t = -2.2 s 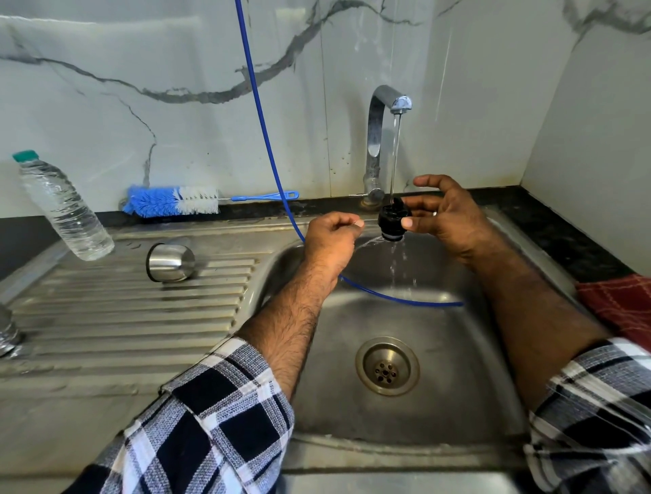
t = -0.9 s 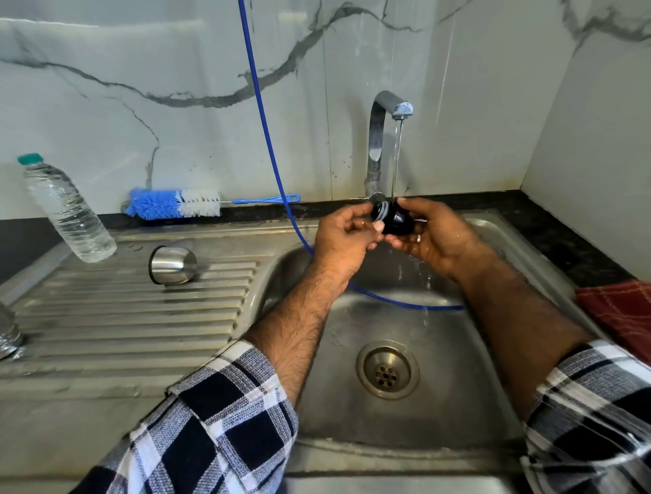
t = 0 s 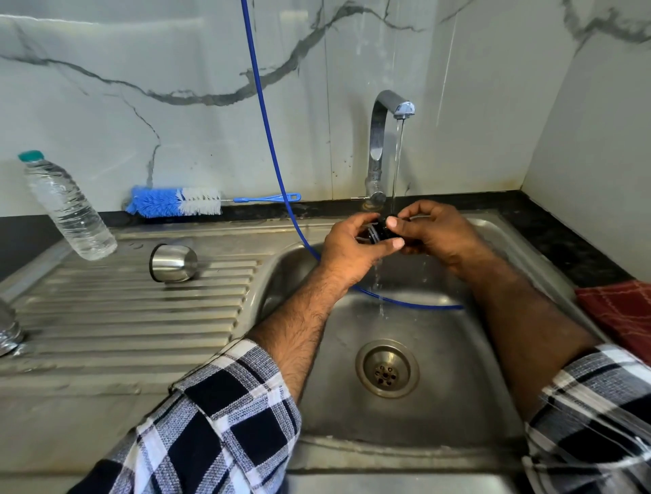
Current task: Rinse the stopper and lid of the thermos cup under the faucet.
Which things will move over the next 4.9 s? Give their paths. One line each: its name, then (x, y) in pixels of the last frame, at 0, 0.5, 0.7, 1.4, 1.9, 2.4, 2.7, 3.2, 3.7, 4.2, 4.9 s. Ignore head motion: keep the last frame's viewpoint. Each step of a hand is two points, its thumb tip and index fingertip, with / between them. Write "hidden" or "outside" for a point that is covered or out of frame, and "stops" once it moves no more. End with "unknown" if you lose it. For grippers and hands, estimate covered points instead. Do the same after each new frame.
black thermos stopper: (380, 231) (393, 227) (383, 238) (391, 236) (368, 225) (371, 219) (369, 217) (350, 224) (153, 243) (177, 288) (177, 295)
left hand: (401, 239)/(382, 217) (399, 241)/(392, 218) (397, 252)/(382, 225) (359, 229)/(356, 226) (328, 229)/(327, 228) (326, 237)/(326, 236) (325, 237)/(326, 238) (296, 234)/(290, 240) (81, 237)/(78, 240) (109, 254)/(103, 254) (113, 254)/(110, 249)
right hand: (389, 220)/(396, 220) (401, 207)/(402, 215) (381, 220)/(386, 229) (381, 244)/(389, 219) (350, 237)/(367, 218) (354, 229)/(371, 209) (351, 228)/(371, 211) (333, 228)/(350, 207) (139, 255)/(136, 230) (168, 309)/(172, 275) (149, 272)/(159, 244)

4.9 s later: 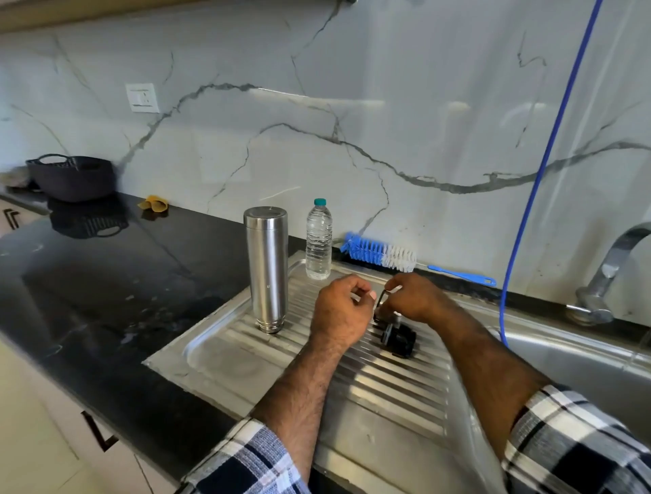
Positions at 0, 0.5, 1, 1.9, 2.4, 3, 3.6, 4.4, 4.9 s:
steel thermos cup lid: (386, 304) (560, 331) (618, 358) (620, 366) (614, 364) (629, 366) (628, 372) (641, 375) (615, 359)
left hand: (372, 292)/(370, 287) (466, 298)/(467, 298) (588, 342)/(584, 338) (640, 398)/(622, 347) (647, 399)/(631, 345) outside/(647, 344) outside/(636, 350) outside (627, 398)/(632, 338)
right hand: (379, 312)/(384, 290) (565, 333)/(572, 314) (602, 379)/(634, 351) outside/(602, 350) outside/(627, 346) outside/(636, 335) outside/(640, 349) outside/(640, 361) outside/(613, 362)

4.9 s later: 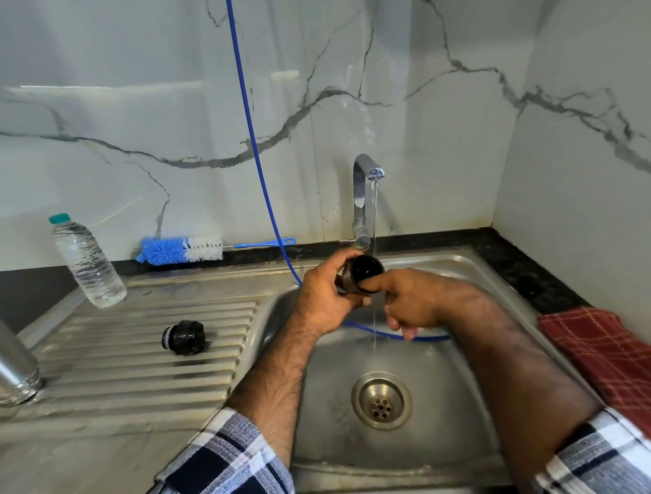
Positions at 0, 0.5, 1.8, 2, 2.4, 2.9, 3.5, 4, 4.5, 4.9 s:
steel thermos cup lid: (360, 275) (367, 275) (374, 285) (368, 278) (370, 269) (364, 254) (369, 273) (380, 281) (364, 276) (387, 277)
left hand: (370, 302)/(361, 254) (375, 301)/(367, 254) (386, 298)/(368, 267) (370, 276)/(357, 272) (370, 273)/(378, 272) (362, 264)/(367, 260) (358, 266)/(365, 270) (364, 276)/(375, 279) (357, 275)/(363, 266) (376, 268)/(375, 261)
right hand: (391, 312)/(354, 279) (388, 308)/(358, 280) (401, 299)/(378, 290) (377, 281)/(377, 263) (370, 257)/(366, 258) (370, 234)/(364, 245) (368, 238)/(359, 247) (370, 247)/(363, 268) (357, 249)/(352, 257) (379, 238)/(364, 269)

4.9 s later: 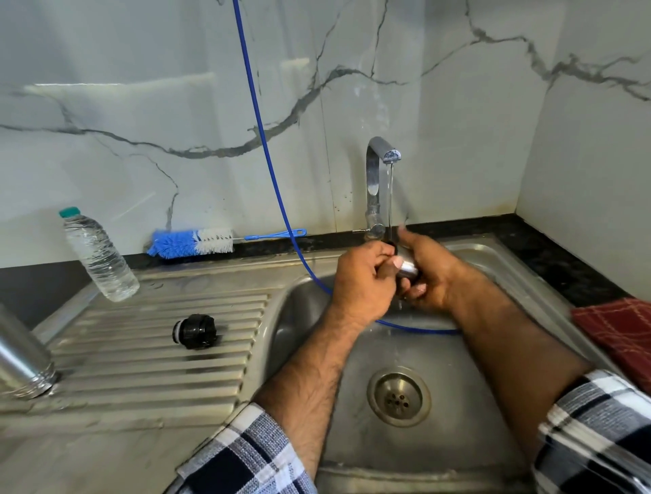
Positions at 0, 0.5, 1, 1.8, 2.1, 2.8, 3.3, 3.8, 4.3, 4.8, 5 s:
steel thermos cup lid: (404, 268) (382, 257) (367, 262) (369, 263) (387, 264) (374, 263) (384, 270) (382, 261) (387, 261) (390, 246) (391, 239)
left hand: (392, 258)/(391, 251) (381, 251)/(392, 248) (362, 251)/(368, 248) (365, 256)/(373, 250) (373, 257)/(376, 253) (356, 257)/(363, 258) (368, 259)/(367, 263) (334, 272)/(342, 266) (346, 265)/(350, 266) (351, 260)/(352, 267) (350, 260)/(352, 267)
right hand: (394, 227)/(380, 260) (389, 225)/(388, 243) (362, 250)/(357, 250) (368, 248)/(361, 248) (392, 231)/(375, 263) (388, 233)/(376, 254) (397, 248)/(388, 268) (370, 272)/(387, 247) (391, 251)/(387, 256) (408, 242)/(383, 248) (407, 228)/(384, 243)

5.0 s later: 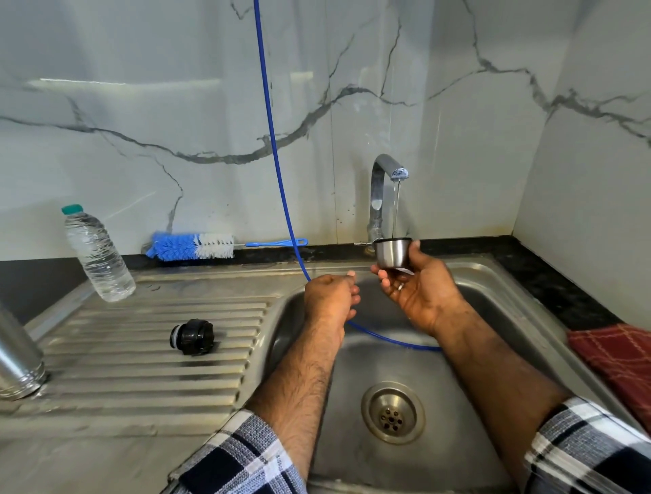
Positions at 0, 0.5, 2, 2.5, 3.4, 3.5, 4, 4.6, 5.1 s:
steel thermos cup lid: (393, 254) (384, 270) (380, 274) (391, 256) (387, 269) (387, 274) (393, 294) (398, 299) (404, 296)
left hand: (351, 273)/(353, 279) (347, 274)/(348, 280) (352, 275)/(354, 281) (351, 274)/(352, 281) (351, 274)/(353, 280) (351, 274)/(352, 281) (375, 284)/(367, 280) (371, 278)/(367, 276) (358, 264)/(360, 250)
right hand: (410, 245)/(385, 257) (367, 287)/(385, 264) (376, 279)/(391, 255) (410, 240)/(374, 257) (392, 256)/(383, 262) (384, 266)/(383, 265) (390, 297)/(394, 278) (392, 301)/(404, 279) (398, 299)/(413, 276)

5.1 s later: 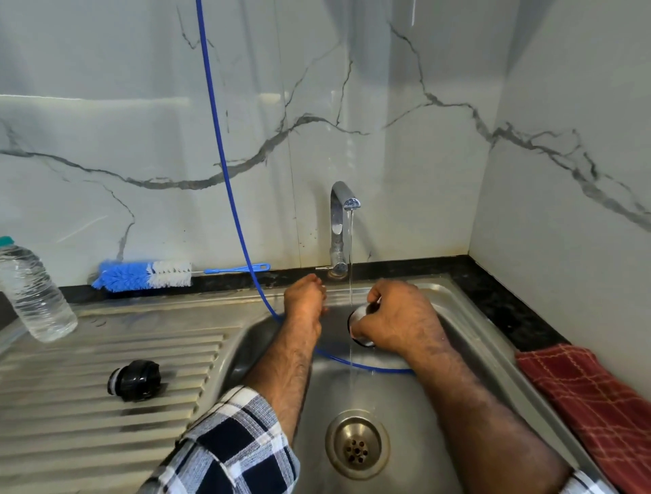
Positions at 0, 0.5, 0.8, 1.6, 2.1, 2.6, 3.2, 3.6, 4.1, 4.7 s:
steel thermos cup lid: (361, 324) (359, 325) (357, 325) (335, 323) (342, 276) (326, 341) (325, 340) (332, 284) (291, 313) (140, 321)
left hand: (318, 290)/(321, 275) (330, 266)/(338, 239) (324, 268)/(330, 239) (304, 328)/(301, 310) (293, 304)/(289, 298) (292, 307)/(289, 303) (293, 311)/(291, 308) (291, 310)/(290, 310) (237, 296)/(236, 296) (96, 305)/(91, 314)
right hand: (355, 327)/(369, 303) (353, 326)/(367, 302) (353, 323)/(365, 303) (334, 337)/(338, 299) (329, 288)/(352, 257) (322, 351)/(326, 319) (320, 346)/(329, 314) (318, 298)/(341, 274) (280, 315)/(302, 293) (125, 336)/(155, 309)

